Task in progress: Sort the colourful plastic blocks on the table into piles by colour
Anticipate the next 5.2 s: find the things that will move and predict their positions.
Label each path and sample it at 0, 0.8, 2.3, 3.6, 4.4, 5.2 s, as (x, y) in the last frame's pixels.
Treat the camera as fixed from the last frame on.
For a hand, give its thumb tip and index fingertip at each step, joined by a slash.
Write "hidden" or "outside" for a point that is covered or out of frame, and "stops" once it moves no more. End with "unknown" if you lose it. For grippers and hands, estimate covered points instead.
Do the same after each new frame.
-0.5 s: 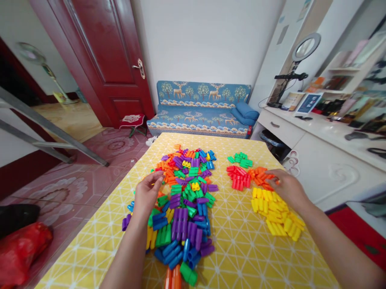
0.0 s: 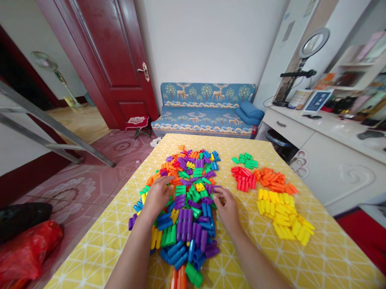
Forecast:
yellow tube block: hidden hidden (151, 191) (151, 191) (148, 216) (165, 192)
left hand: (169, 187)/(175, 177) (156, 191)/(154, 191) (196, 208)/(192, 193) (190, 203)/(188, 193) (154, 218)/(160, 202) (171, 193)/(170, 183)
right hand: (215, 195)/(214, 190) (215, 196)/(213, 194) (210, 197)/(205, 185) (286, 196)/(284, 194) (215, 211)/(211, 208) (214, 212)/(210, 207)

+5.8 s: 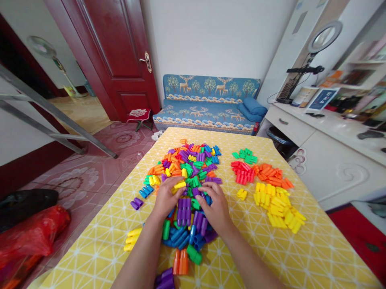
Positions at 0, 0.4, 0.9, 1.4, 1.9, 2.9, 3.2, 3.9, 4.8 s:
small yellow tube block: (242, 193) (242, 193) (242, 193) (242, 193) (242, 193) (249, 195) (246, 197) (252, 197) (252, 197)
yellow tube block: (180, 185) (181, 185) (193, 196) (196, 193) (267, 185) hidden hidden hidden hidden
yellow tube block: hidden hidden hidden hidden hidden hidden hidden (179, 191) (206, 213)
yellow tube block: hidden hidden hidden hidden hidden hidden hidden (176, 183) (198, 199)
left hand: (185, 186)/(185, 178) (185, 187)/(185, 180) (192, 196)/(198, 192) (193, 193)/(193, 191) (192, 193)/(193, 194) (191, 191)/(191, 193) (188, 189)/(189, 191) (177, 193)/(180, 177) (205, 202)/(210, 198)
right hand: (198, 196)/(197, 191) (190, 200)/(191, 186) (191, 200)/(193, 187) (193, 201)/(195, 184) (263, 184)/(270, 177) (249, 197)/(245, 193) (242, 196)/(240, 191) (227, 198)/(222, 197) (209, 208)/(206, 197)

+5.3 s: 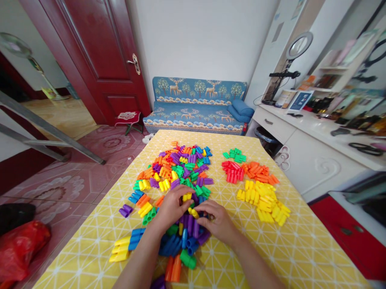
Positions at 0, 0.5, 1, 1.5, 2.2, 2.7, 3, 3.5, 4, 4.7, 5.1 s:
yellow tube block: (193, 212) (191, 211) (196, 208) (250, 205) stops
yellow tube block: (187, 197) (187, 197) (186, 196) (186, 196) (189, 193) (195, 200) (206, 199) (270, 201) (265, 205) hidden hidden
yellow tube block: (144, 185) (144, 185) (144, 185) (144, 185) (144, 185) (144, 185) (144, 185) (144, 185) (147, 185) (187, 192) (193, 207)
left hand: (192, 200)/(197, 193) (191, 200)/(196, 193) (190, 199)/(196, 192) (190, 199)/(195, 192) (190, 197)/(190, 191) (195, 202)/(193, 200) (197, 204)/(199, 199) (191, 198)/(195, 198) (153, 182)/(149, 173) (187, 192)/(186, 188) (195, 200)/(196, 197)
right hand: (195, 222)/(194, 211) (203, 226)/(193, 211) (201, 211)/(196, 201) (255, 207)/(250, 201) (211, 205)/(206, 198) (197, 203)/(194, 190) (208, 204)/(211, 192) (271, 203)/(276, 196) (258, 200)/(261, 193) (214, 210)/(211, 200) (199, 205)/(195, 200)

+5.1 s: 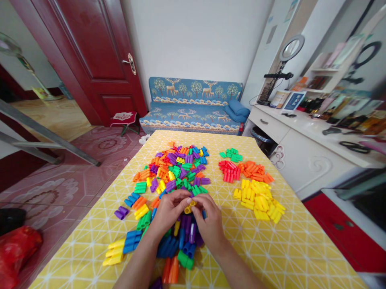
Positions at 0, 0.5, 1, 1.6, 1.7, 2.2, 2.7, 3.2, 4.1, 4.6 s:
yellow tube block: (189, 207) (192, 203) (220, 194) (271, 197) (270, 198) hidden hidden hidden hidden hidden
yellow tube block: (161, 187) (161, 187) (161, 187) (161, 187) (161, 187) (161, 190) (161, 187) (197, 211) (244, 213) (247, 212)
left hand: (191, 200)/(192, 197) (191, 203)/(193, 199) (192, 203)/(193, 200) (190, 201)/(193, 200) (190, 201)/(193, 200) (165, 189)/(173, 182) (159, 190)/(164, 181) (188, 203)/(191, 213) (175, 194)/(181, 195) (152, 188)/(157, 177)
right hand: (195, 205)/(191, 200) (194, 210)/(196, 199) (221, 201)/(224, 191) (271, 197)/(274, 193) (270, 196)/(273, 192) (255, 198)/(254, 193) (228, 206)/(224, 202) (198, 212)/(194, 205) (242, 213)/(238, 208) (214, 210)/(212, 212)

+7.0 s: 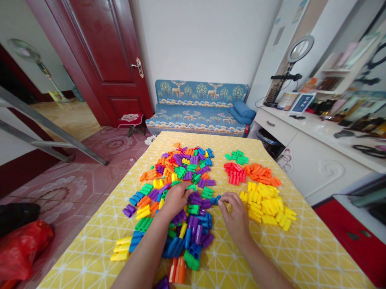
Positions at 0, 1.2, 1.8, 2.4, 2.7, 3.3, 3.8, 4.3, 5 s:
blue tube block: (216, 200) (211, 217) (214, 216) (219, 205) (217, 204) (217, 203) (217, 209) (218, 209) (229, 204)
blue tube block: (206, 219) (202, 218) (206, 216) (214, 211) (218, 213) (216, 213) (221, 217) (225, 221) (231, 227)
right hand: (220, 201)/(220, 202) (206, 227)/(203, 211) (209, 223)/(208, 212) (214, 205)/(216, 206) (217, 202)/(220, 201) (214, 215)/(205, 203) (216, 213)/(209, 205) (216, 211)/(213, 203) (225, 206)/(226, 200)

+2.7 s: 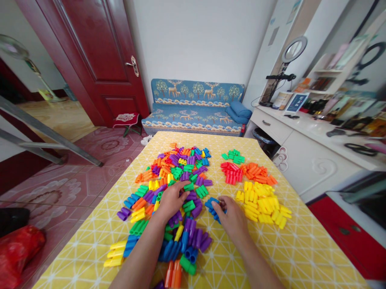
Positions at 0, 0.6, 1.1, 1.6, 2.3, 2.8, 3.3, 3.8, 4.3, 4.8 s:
blue tube block: (214, 204) (214, 203) (213, 210) (215, 209) (226, 205) (219, 211) (236, 165) (251, 154) (250, 153) (245, 154)
blue tube block: (215, 214) (213, 213) (218, 217) (222, 221) (228, 227) stops
right hand: (214, 202)/(217, 201) (211, 215)/(202, 204) (213, 213)/(206, 205) (213, 211)/(210, 203) (222, 206)/(223, 200) (218, 216)/(214, 201) (234, 170)/(231, 161) (252, 156)/(250, 151) (250, 156)/(252, 148) (247, 157)/(243, 152)

